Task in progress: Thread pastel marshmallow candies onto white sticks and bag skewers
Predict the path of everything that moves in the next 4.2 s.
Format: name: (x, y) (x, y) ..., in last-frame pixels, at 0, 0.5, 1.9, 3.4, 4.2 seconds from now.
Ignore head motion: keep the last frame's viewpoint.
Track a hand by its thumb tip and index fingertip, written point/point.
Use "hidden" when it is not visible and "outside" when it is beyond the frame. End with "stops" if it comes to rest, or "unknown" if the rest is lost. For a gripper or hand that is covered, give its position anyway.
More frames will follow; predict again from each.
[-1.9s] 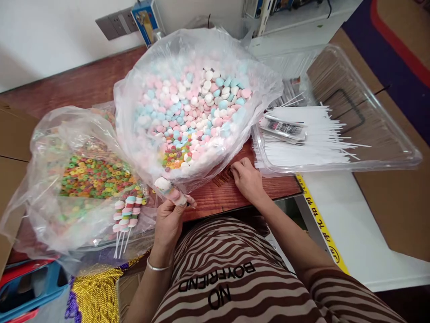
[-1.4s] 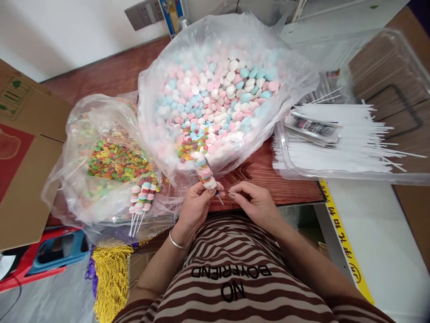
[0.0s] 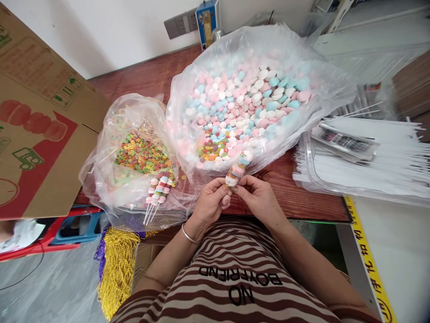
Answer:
wrapped marshmallow skewer with blue candy: (236, 171) (220, 164) (242, 171) (211, 199) hidden
gold twist tie: (230, 188) (227, 180) (229, 184) (217, 221) hidden
left hand: (233, 185)/(231, 185) (213, 177)/(217, 181) (229, 187)/(231, 182) (222, 199)/(233, 189) unknown
right hand: (231, 185)/(232, 190) (234, 185)/(241, 194) (233, 184)/(233, 189) (218, 217)/(224, 222) (196, 219)/(193, 223)

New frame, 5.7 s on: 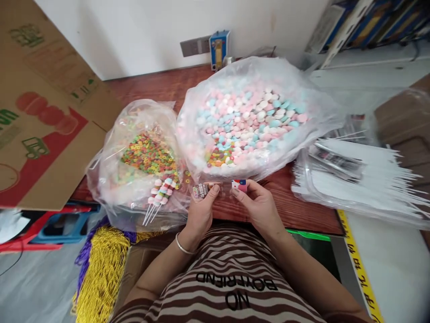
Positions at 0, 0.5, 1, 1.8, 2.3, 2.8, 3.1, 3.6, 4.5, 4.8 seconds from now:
pink and white marshmallow skewer: (155, 192) (155, 192) (155, 192) (155, 192) (155, 192) (155, 192) (155, 192) (155, 192) (167, 188) (173, 186)
clear printed candy wrapper: (220, 188) (206, 193) (206, 192) (200, 190) (205, 192) (209, 190) (208, 194) (181, 196) (100, 235) (146, 198)
left hand: (219, 184)/(214, 180) (209, 189)/(205, 193) unknown
right hand: (231, 191)/(233, 190) (216, 191)/(224, 202) (219, 187)/(224, 197) (217, 192)/(217, 193) (220, 196)/(216, 183) (232, 190)/(219, 188) (225, 191)/(219, 192) (205, 190)/(200, 190) (141, 189)/(141, 190) (188, 174)/(192, 174)

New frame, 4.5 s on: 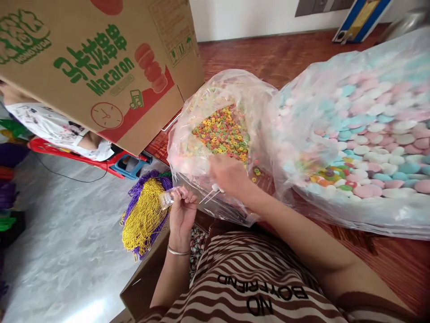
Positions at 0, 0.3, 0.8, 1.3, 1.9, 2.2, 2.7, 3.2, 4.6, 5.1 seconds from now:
pink and white marshmallow skewer: (246, 183) (259, 186) (301, 198) (314, 205) (306, 197) (316, 201) (309, 205) (309, 210) (299, 205) (301, 206)
clear printed candy wrapper: (171, 196) (216, 181) (248, 181) (263, 181) (273, 181) (263, 176) (261, 176) (263, 178) (271, 182) (286, 178)
left hand: (178, 186)/(180, 194) (214, 174)/(214, 182) (259, 178)/(251, 183) (281, 181)/(264, 183) (287, 181)/(271, 182) (276, 175)/(263, 176) (277, 175)/(265, 180) (279, 178)/(264, 181) (292, 183)/(277, 184) (306, 174)/(302, 168)
right hand: (213, 170)/(211, 170) (319, 191)/(321, 192) (383, 235)/(393, 235) (383, 260)/(395, 263) (356, 245)/(327, 243) (372, 257)/(342, 249) (366, 264)/(340, 255) (372, 268)/(342, 256) (345, 249)/(333, 250) (326, 241)/(310, 240)

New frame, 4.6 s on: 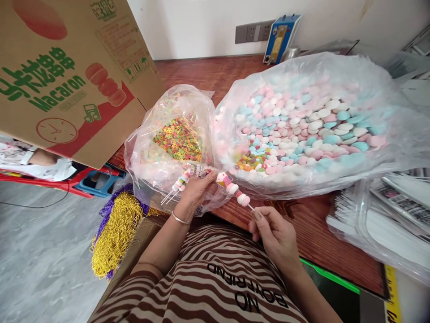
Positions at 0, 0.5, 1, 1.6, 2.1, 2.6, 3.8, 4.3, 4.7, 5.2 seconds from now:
pink and white marshmallow skewer: (232, 188) (228, 188) (229, 187) (230, 180) (226, 184) (228, 184) (233, 177) (226, 185) stops
clear printed candy wrapper: (206, 173) (211, 168) (215, 170) (223, 166) (222, 176) (224, 177) (230, 170) (224, 181) stops
left hand: (218, 171)/(213, 175) (220, 162)/(222, 158) (214, 160)/(230, 168) (228, 167)/(238, 176) (222, 155)/(222, 156) (226, 154)/(228, 165) (237, 164)/(243, 166) (211, 148)/(222, 158) (212, 149)/(227, 160) (216, 146)/(226, 157)
right hand: (255, 214)/(251, 218) (245, 212)/(237, 214) (246, 205)/(239, 216) (242, 200)/(236, 206) (239, 203)/(232, 213) (238, 206)/(234, 204) (243, 202)/(238, 204) (239, 209)/(235, 223) (243, 202)/(233, 212) (239, 207)/(238, 217)

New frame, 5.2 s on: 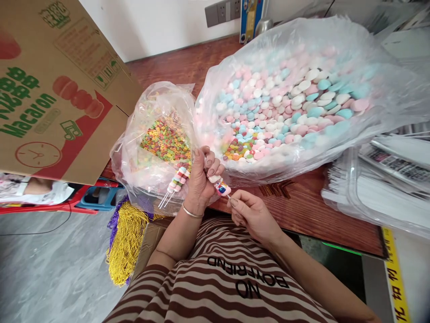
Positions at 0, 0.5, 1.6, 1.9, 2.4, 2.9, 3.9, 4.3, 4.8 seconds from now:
pink and white marshmallow skewer: (216, 178) (219, 174) (221, 166) (229, 161) (216, 168) (230, 173) (237, 169) (267, 181) (262, 176)
clear printed candy wrapper: (214, 175) (216, 170) (219, 164) (228, 158) (214, 165) (229, 169) (238, 168) (269, 180) (265, 175)
gold twist tie: hidden hidden hidden hidden hidden hidden (287, 189) (252, 189) (249, 186)
left hand: (196, 142)/(208, 152) (210, 145)/(216, 155) (241, 182)/(246, 182) (234, 177)/(244, 179) (235, 183)/(236, 181) (237, 193)/(240, 191) (233, 184)/(233, 186) (244, 189)/(249, 188) (252, 187)/(250, 187)
right hand: (230, 198)/(232, 208) (231, 193)/(227, 192) (240, 189)/(243, 173) (241, 193)/(243, 176) (235, 190)/(229, 192) (234, 190)/(236, 205) (296, 194)/(287, 193) (254, 191)/(254, 200) (252, 189)/(251, 195)

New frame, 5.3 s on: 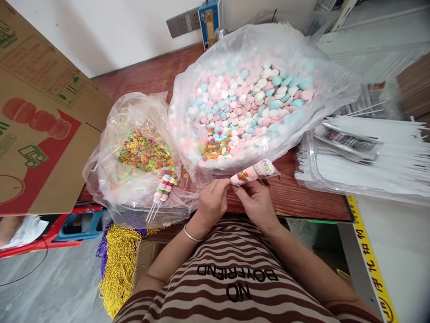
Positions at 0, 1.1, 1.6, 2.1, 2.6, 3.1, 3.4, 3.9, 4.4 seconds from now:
pink and white marshmallow skewer: (250, 174) (213, 200) (171, 208) hidden hidden hidden hidden hidden hidden
clear printed candy wrapper: (253, 172) (213, 197) (171, 208) hidden hidden hidden hidden hidden hidden
clear printed candy wrapper: hidden hidden hidden hidden hidden (358, 134) (227, 177) (209, 184) (216, 182)
gold twist tie: (232, 185) (224, 222) (180, 212) hidden hidden hidden hidden hidden hidden
left hand: (229, 188)/(234, 184) (236, 205)/(246, 196) (182, 221)/(183, 200) (185, 240)/(182, 247) (225, 233)/(228, 226) (261, 270)/(280, 226) (228, 178)/(232, 173) (221, 182)/(220, 183) (218, 179)/(214, 180)
right hand: (232, 185)/(232, 185) (230, 214)/(231, 223) (182, 218)/(178, 216) (236, 186)/(229, 186) (325, 136)/(320, 139) (326, 137)/(317, 142) (233, 183)/(235, 183) (224, 182)/(227, 188) (222, 183)/(226, 184)

